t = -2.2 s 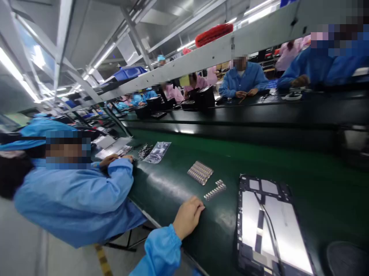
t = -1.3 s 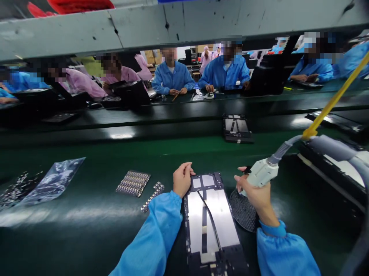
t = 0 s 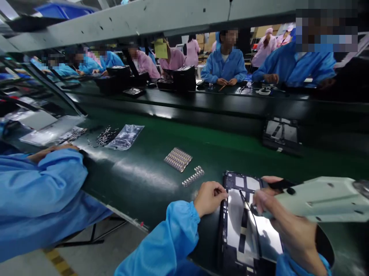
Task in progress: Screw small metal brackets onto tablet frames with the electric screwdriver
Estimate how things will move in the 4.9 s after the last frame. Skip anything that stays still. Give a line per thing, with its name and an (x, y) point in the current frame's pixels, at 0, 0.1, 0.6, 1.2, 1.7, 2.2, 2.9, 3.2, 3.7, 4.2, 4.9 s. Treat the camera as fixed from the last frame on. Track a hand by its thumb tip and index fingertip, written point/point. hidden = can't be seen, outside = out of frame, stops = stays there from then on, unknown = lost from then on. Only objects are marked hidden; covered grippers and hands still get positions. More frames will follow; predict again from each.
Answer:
white electric screwdriver: (307, 194) (296, 190) (255, 177) (253, 185) outside (355, 212) outside (287, 179) (266, 174) (267, 180) (274, 186)
narrow strip of metal brackets: (193, 177) (193, 177) (193, 177) (198, 179) (202, 180) (203, 181) (198, 184) stops
left hand: (227, 196)/(227, 197) (228, 195)/(227, 196) (228, 197)/(225, 190) (211, 178)/(210, 180) (206, 178)/(202, 177) (209, 181)/(208, 183) (224, 195)/(229, 195) (225, 193)/(226, 192) (222, 186)/(224, 186) (221, 186)/(223, 183) (216, 188)/(225, 188)

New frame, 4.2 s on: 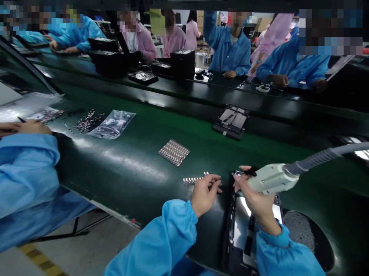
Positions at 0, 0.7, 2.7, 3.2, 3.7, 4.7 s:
white electric screwdriver: (272, 179) (278, 185) (275, 190) hidden hidden outside
black and silver tablet frame: (249, 228) (249, 228) (240, 128) (207, 117) stops
black and silver tablet frame: (231, 120) (231, 120) (231, 120) (211, 108) (214, 112) (242, 204)
left hand: (220, 182)/(222, 179) (214, 184)/(222, 183) (230, 138)/(232, 133) (187, 120)/(194, 115) (192, 110)/(191, 103) (255, 273)/(252, 228)
right hand: (237, 174)/(243, 171) (237, 179)/(242, 173) (257, 191)/(252, 175) unknown

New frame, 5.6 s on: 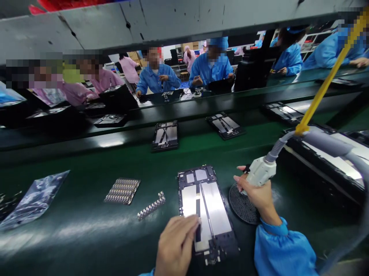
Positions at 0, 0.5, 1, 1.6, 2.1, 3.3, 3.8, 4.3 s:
white electric screwdriver: (259, 172) (239, 173) (191, 168) (187, 169) (186, 179) (256, 173) (269, 174) (192, 165)
narrow strip of metal brackets: (151, 207) (151, 207) (151, 207) (151, 207) (151, 207) (155, 205) (161, 206) (161, 206)
left hand: (192, 227)/(199, 219) (183, 201)/(182, 204) (185, 196)/(186, 196) (186, 197)/(182, 193) (162, 186)/(164, 187) (171, 204)/(176, 201) (178, 208)/(182, 209) (175, 202)/(177, 204)
right hand: (236, 175)/(241, 169) (205, 182)/(211, 167) (167, 182)/(171, 170) (165, 183)/(169, 172) (163, 189)/(169, 184) (231, 176)/(236, 172) (231, 177)/(238, 181) (171, 178)/(176, 168)

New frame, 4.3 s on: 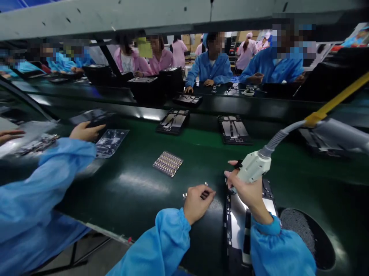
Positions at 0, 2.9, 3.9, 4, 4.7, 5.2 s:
white electric screwdriver: (254, 167) (241, 190) (361, 219) (355, 216) outside (276, 182)
black and silver tablet frame: (234, 129) (198, 120) (235, 215) (234, 215) (244, 222) (244, 222)
left hand: (212, 193)/(214, 196) (200, 125)/(199, 121) outside/(259, 245) outside/(263, 245) (223, 207)/(226, 208) (224, 196)/(225, 196)
right hand: (225, 170)/(229, 162) (235, 208)/(235, 193) (306, 200)/(313, 199) (304, 199)/(310, 197) (307, 201)/(315, 209) (237, 182)/(241, 170)

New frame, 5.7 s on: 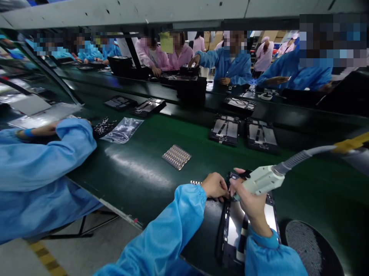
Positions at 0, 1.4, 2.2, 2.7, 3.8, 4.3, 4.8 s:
white electric screwdriver: (262, 181) outside outside (258, 172) hidden hidden (257, 205)
black and silver tablet frame: (245, 222) (245, 222) (245, 222) (245, 222) (244, 199) (246, 139) (219, 128)
black and silver tablet frame: (262, 134) (262, 134) (262, 134) (262, 134) (262, 134) (262, 134) (201, 123)
narrow strip of metal brackets: (197, 182) (207, 185) hidden hidden (201, 186) stops
left hand: (229, 196)/(227, 195) (216, 186)/(216, 186) (221, 182)/(226, 180) (217, 181)/(220, 181) (231, 235)/(232, 234) (251, 148)/(250, 148) (208, 128)/(210, 125)
right hand: (231, 179)/(237, 170) (310, 212)/(319, 212) (298, 200)/(308, 193) (229, 172)/(234, 165) unknown

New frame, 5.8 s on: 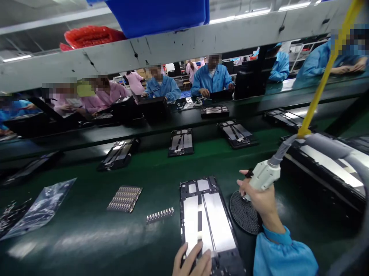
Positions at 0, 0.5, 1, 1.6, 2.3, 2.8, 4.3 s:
white electric screwdriver: (264, 176) (256, 175) (226, 177) (188, 180) (184, 191) (260, 177) (192, 175)
black and silver tablet frame: (183, 184) (209, 225) stops

